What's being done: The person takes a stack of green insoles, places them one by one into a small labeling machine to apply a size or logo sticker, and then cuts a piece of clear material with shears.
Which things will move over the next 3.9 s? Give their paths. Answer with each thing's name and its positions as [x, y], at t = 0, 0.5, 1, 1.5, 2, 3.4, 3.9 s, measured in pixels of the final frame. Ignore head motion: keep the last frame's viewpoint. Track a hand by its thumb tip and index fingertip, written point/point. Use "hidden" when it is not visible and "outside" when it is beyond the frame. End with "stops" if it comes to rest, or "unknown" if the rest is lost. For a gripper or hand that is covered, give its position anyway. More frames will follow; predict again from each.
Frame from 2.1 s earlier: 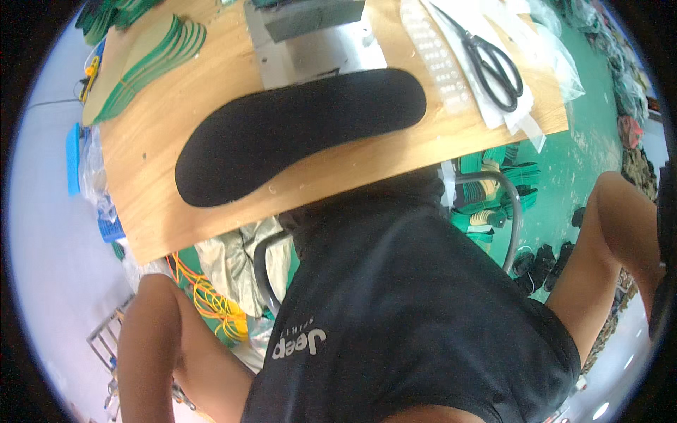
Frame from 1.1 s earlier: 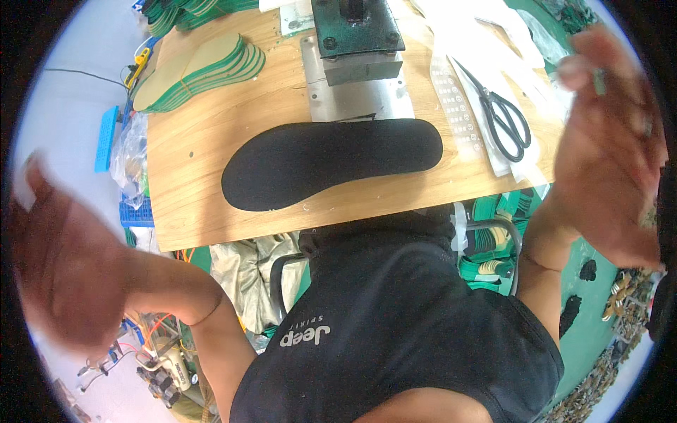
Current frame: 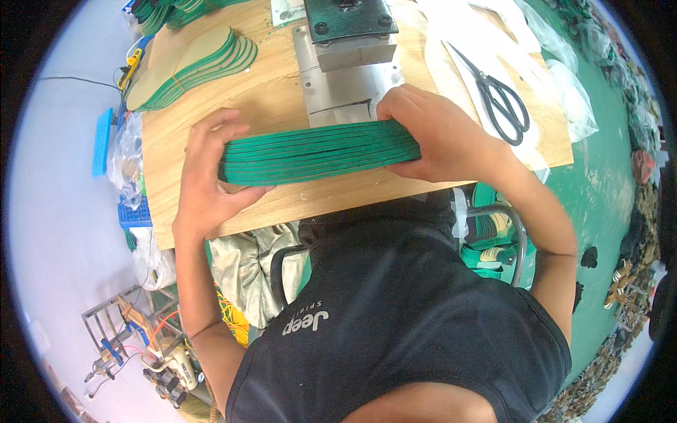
stack of black and green insoles: [319, 152] [315, 135] [315, 138] [320, 137] [326, 137] [313, 135] [309, 110]
left hand: [260, 178]/[244, 127] [259, 170]/[233, 126] [259, 176]/[232, 133] [231, 151]/[219, 122] [260, 207]/[222, 139] [251, 190]/[214, 124] [244, 170]/[201, 108]
right hand: [392, 162]/[386, 114] [391, 160]/[385, 104] [392, 148]/[391, 94] [398, 119]/[406, 73] [411, 161]/[410, 94] [414, 151]/[419, 89] [403, 115]/[404, 57]

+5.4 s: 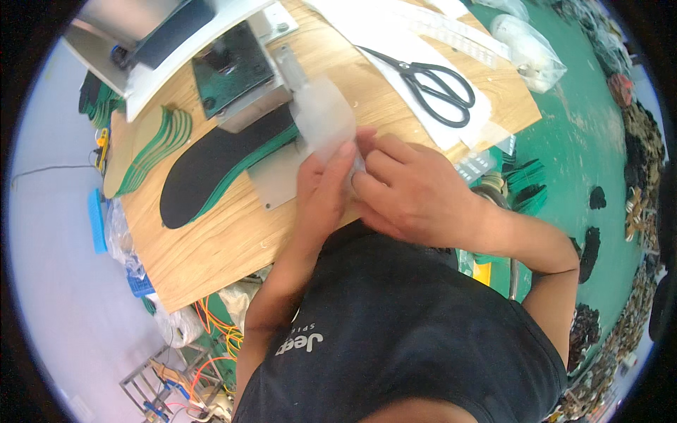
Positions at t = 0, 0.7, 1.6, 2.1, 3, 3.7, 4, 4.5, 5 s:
clear strip of logo labels: [334, 129] [353, 198] [364, 214] [351, 202] [363, 229] [366, 244] [320, 225] [361, 151] [311, 169]
black shears: [425, 85] [470, 88] [426, 115] [450, 195] [444, 210] [437, 47] stops
left hand: [342, 142]/[367, 133] [335, 154]/[352, 141] [367, 172]/[372, 168] [348, 161]/[359, 160] [377, 189]/[380, 187] [383, 254]/[392, 238] [300, 217]/[302, 190] [234, 170]/[211, 125] [240, 168]/[216, 121]
right hand: [377, 183]/[379, 162] [479, 95]/[475, 58] [399, 136]/[402, 93] [458, 256]/[434, 169] [453, 268]/[428, 183] [437, 70]/[437, 35] [324, 250]/[318, 223] [353, 127]/[346, 147] [304, 139]/[303, 162]

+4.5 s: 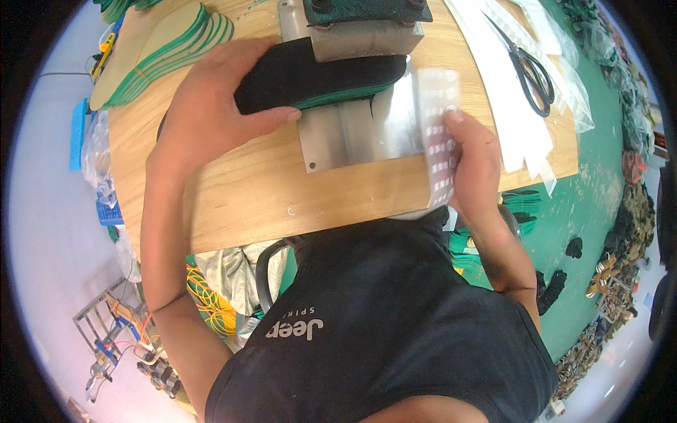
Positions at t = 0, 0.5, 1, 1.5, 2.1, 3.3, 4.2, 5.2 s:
clear strip of logo labels: [439, 140] [382, 137] [375, 137] [380, 137] [381, 139] [426, 145] [380, 137] [435, 143]
left hand: [279, 105]/[268, 40] [287, 106]/[276, 38] [285, 114]/[274, 40] [290, 112]/[273, 38] [290, 107]/[278, 39] [271, 91]/[269, 68] [227, 89]/[237, 70] [294, 106]/[283, 32]
right hand: [448, 114]/[429, 130] [391, 102]/[378, 127] [381, 87]/[371, 115] [384, 87]/[371, 111] [382, 87]/[371, 110] [443, 129]/[422, 146] [388, 91]/[378, 112] [469, 111]/[450, 117]

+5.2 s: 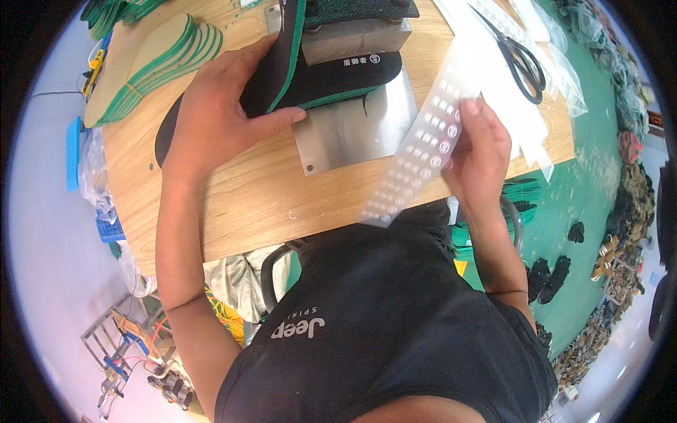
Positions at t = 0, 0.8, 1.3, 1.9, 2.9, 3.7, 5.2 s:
clear strip of logo labels: [432, 137] [378, 138] [375, 140] [376, 144] [376, 143] [376, 138] [378, 136]
left hand: [288, 110]/[273, 37] [221, 73]/[222, 62] [241, 77]/[242, 59] [261, 87]/[254, 56] [292, 108]/[274, 43] [291, 108]/[269, 45] [248, 59]/[242, 48]
right hand: [463, 103]/[445, 110] [383, 84]/[381, 114] [379, 87]/[377, 113] [380, 84]/[382, 116] [388, 89]/[383, 120] [383, 102]/[378, 125] [379, 89]/[378, 117]

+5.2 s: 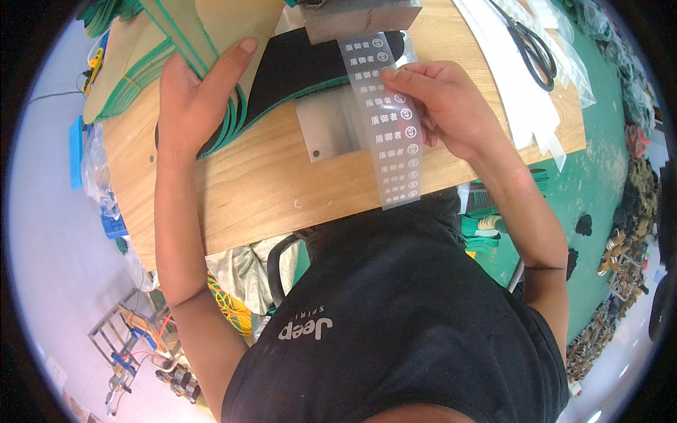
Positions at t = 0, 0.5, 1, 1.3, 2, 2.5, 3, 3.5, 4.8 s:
stack of black and green insoles: [271, 76] [278, 80] [285, 65] [284, 68] [281, 66] [264, 79] [267, 76] [267, 80] [285, 64]
clear strip of logo labels: [387, 121] [391, 124] [388, 118] [391, 119] [432, 97] [382, 112] [378, 115] [377, 115] [395, 118]
left hand: [248, 43]/[242, 34] [279, 71]/[267, 46] [298, 95]/[272, 29] [299, 93]/[273, 33] [281, 81]/[271, 36] [212, 59]/[211, 41] [232, 45]/[224, 31] [247, 53]/[246, 44] [300, 90]/[273, 49]
right hand: [388, 72]/[387, 101] [389, 68]/[391, 102] [401, 60]/[400, 105] [398, 70]/[400, 106] [455, 66]/[438, 83] [385, 72]/[387, 99] [385, 74]/[387, 102] [383, 76]/[385, 106] [409, 78]/[402, 101]

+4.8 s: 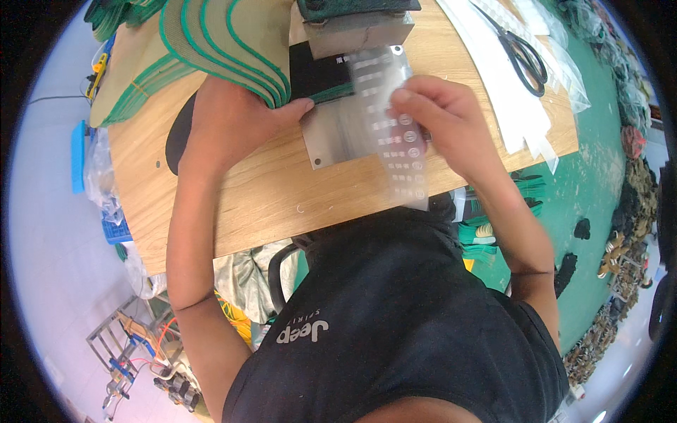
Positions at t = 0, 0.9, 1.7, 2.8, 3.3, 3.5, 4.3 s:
stack of black and green insoles: [288, 76] [265, 93] [284, 83] [264, 99] [263, 97] [264, 94] [280, 79]
clear strip of logo labels: [391, 127] [375, 119] [371, 121] [370, 116] stops
left hand: [302, 101]/[277, 62] [219, 74]/[218, 56] [301, 97]/[282, 60] [219, 79]/[210, 57] [218, 75]/[209, 59] [218, 76]/[209, 60] [297, 107]/[276, 36]
right hand: [404, 89]/[398, 111] [379, 87]/[382, 112] [382, 89]/[386, 115] [375, 87]/[385, 114] [373, 86]/[380, 115] [373, 85]/[381, 114] [381, 91]/[390, 120]

